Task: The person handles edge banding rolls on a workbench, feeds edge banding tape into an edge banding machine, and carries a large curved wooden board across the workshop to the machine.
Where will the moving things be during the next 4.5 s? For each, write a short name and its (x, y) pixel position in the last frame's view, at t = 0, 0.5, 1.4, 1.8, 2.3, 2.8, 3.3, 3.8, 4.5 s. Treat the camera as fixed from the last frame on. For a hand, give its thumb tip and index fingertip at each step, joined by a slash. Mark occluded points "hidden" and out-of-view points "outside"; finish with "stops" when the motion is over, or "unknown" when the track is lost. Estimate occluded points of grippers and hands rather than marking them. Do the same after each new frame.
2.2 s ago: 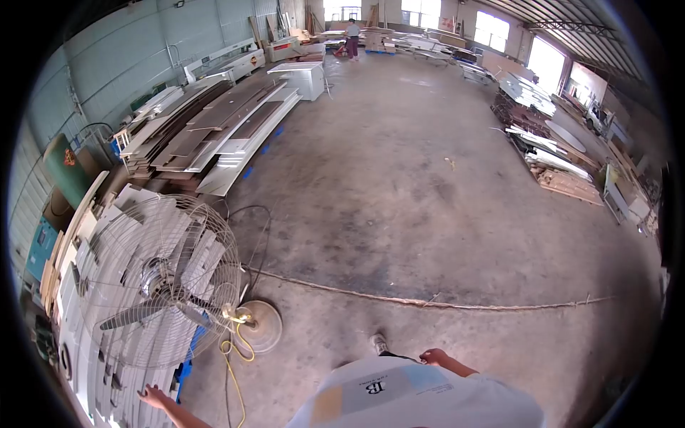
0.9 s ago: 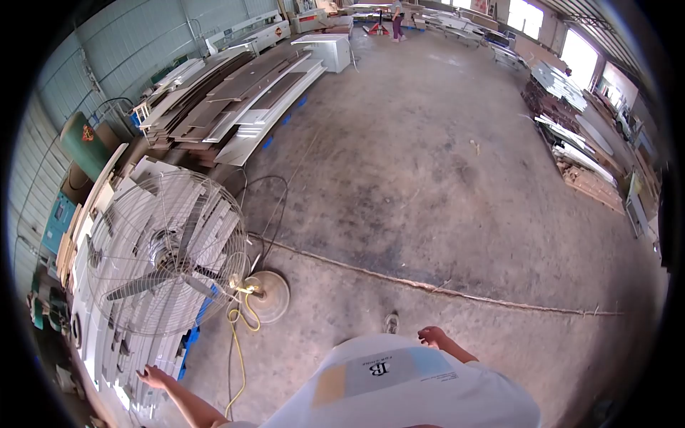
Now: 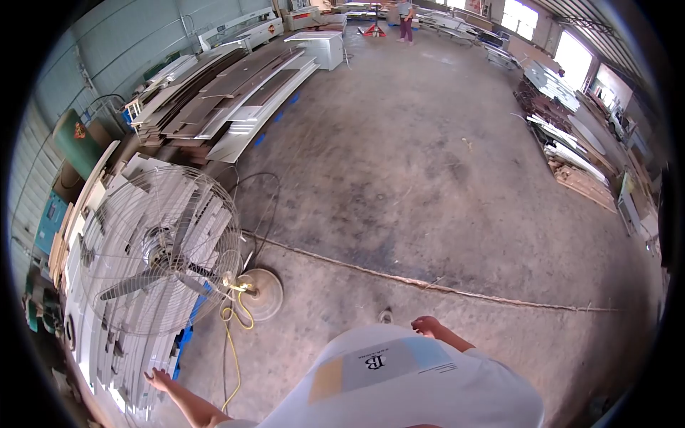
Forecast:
left hand: (151, 366)/(142, 368) (148, 359)/(136, 357) (156, 358)/(147, 359) (217, 356)/(220, 357) (318, 356)/(320, 355) (303, 419)/(305, 416) (333, 408)/(334, 405) (311, 393)/(312, 390) (307, 366)/(307, 364)
right hand: (410, 324)/(410, 326) (405, 326)/(406, 328) (412, 332)/(412, 335) (408, 333)/(409, 336) (396, 321)/(398, 323) (346, 307)/(349, 306) (337, 317)/(340, 317) (365, 315)/(367, 316) (401, 333)/(403, 335)

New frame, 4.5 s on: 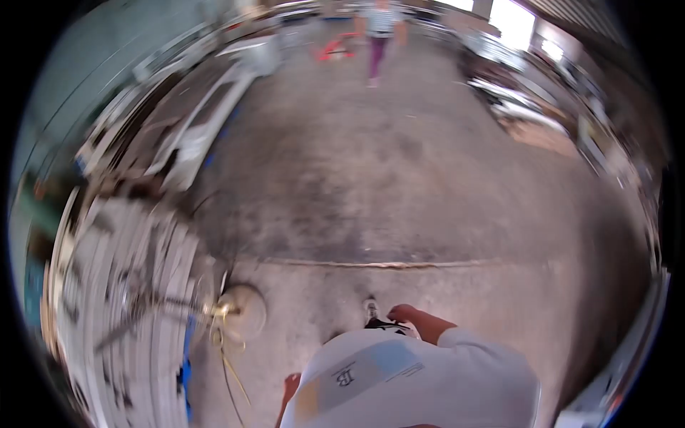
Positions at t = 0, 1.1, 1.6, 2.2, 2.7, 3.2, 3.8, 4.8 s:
left hand: (305, 373)/(304, 370) (328, 314)/(328, 314) (335, 306)/(335, 307) (368, 255)/(367, 256) (401, 202)/(401, 204) (476, 204)/(473, 207) (531, 224)/(528, 226) (578, 231)/(575, 232)
right hand: (387, 317)/(390, 319) (416, 313)/(414, 318) (428, 294)/(426, 301) (441, 311)/(440, 309) (504, 221)/(506, 220) (566, 207)/(569, 209) (573, 232)/(569, 233) (605, 237)/(603, 237)

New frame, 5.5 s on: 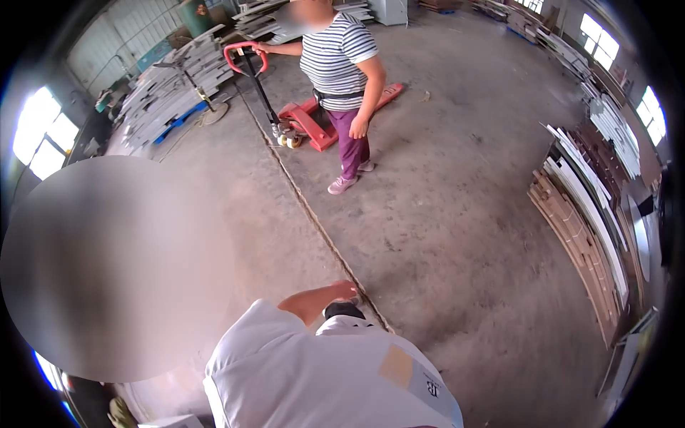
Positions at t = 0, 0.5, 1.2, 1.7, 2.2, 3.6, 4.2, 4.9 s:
left hand: (356, 296)/(354, 294) (429, 385)/(427, 384) (590, 393)/(588, 392) (581, 408)/(581, 408) unknown
right hand: (429, 376)/(425, 377) (493, 418)/(492, 417) outside unknown

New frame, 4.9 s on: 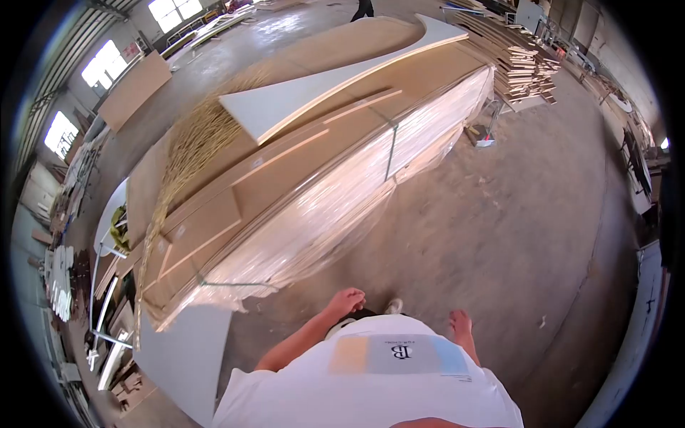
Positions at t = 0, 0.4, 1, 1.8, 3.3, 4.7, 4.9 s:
large curved white wooden board: (369, 66) (369, 66) (369, 66) (398, 92) (413, 168) (266, 394) (257, 413)
left hand: (361, 295)/(364, 296) (397, 191)/(398, 195) (407, 102)/(408, 106) (398, 68)/(395, 70) (439, 205)/(425, 200) outside outside
right hand: (456, 309)/(452, 310) (444, 149)/(445, 149) (396, 60)/(393, 50) (414, 62)/(407, 55) (423, 76)/(427, 71) (199, 417)/(192, 407) outside/(190, 422)

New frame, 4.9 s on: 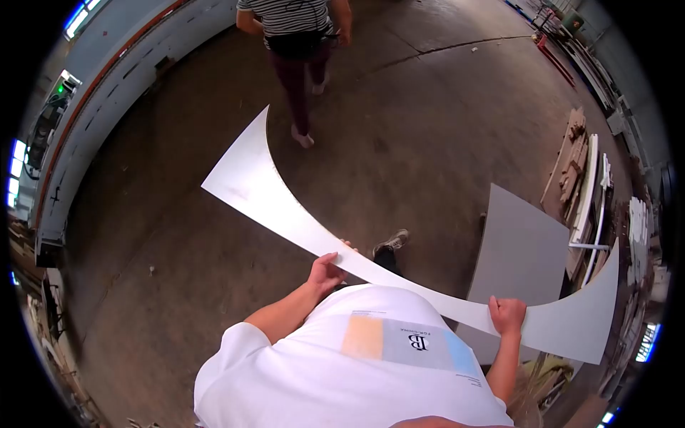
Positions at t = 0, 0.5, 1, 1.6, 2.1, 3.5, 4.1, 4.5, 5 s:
large curved white wooden board: (412, 291) (465, 181) (470, 105) (473, 52) (463, 25) outside outside outside outside
left hand: (336, 265)/(342, 252) (417, 136)/(416, 134) (429, 72)/(426, 72) (445, 31)/(441, 32) (436, 11)/(433, 12) outside outside outside outside
right hand: (489, 307)/(495, 316) (528, 184)/(532, 196) (511, 104)/(517, 114) (502, 50)/(507, 57) (483, 19)/(489, 24) outside/(506, 2) outside outside outside

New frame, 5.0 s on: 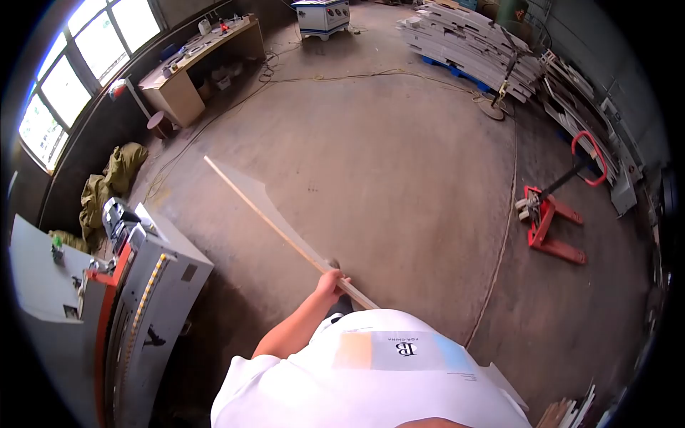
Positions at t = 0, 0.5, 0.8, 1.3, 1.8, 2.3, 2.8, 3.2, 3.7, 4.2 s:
large curved white wooden board: (366, 303) (344, 167) (350, 118) (372, 68) (352, 39) (351, 25) (353, 13) (362, 7) (362, 4) (366, 1)
left hand: (342, 273)/(342, 272) (318, 148)/(318, 151) (323, 106)/(324, 109) (320, 71)/(320, 73) (315, 43)/(315, 44) (325, 29)/(326, 32) (336, 18)/(336, 20) (348, 10)/(349, 11) (352, 6)/(352, 7) (360, 2)/(360, 3)
right hand: (426, 336)/(432, 340) (410, 190)/(416, 199) (404, 128)/(409, 137) (381, 64)/(387, 70) (360, 35)/(364, 39) (357, 18)/(359, 21) (358, 6)/(359, 8) (366, 3)/(367, 5) (368, 0)/(369, 2) outside

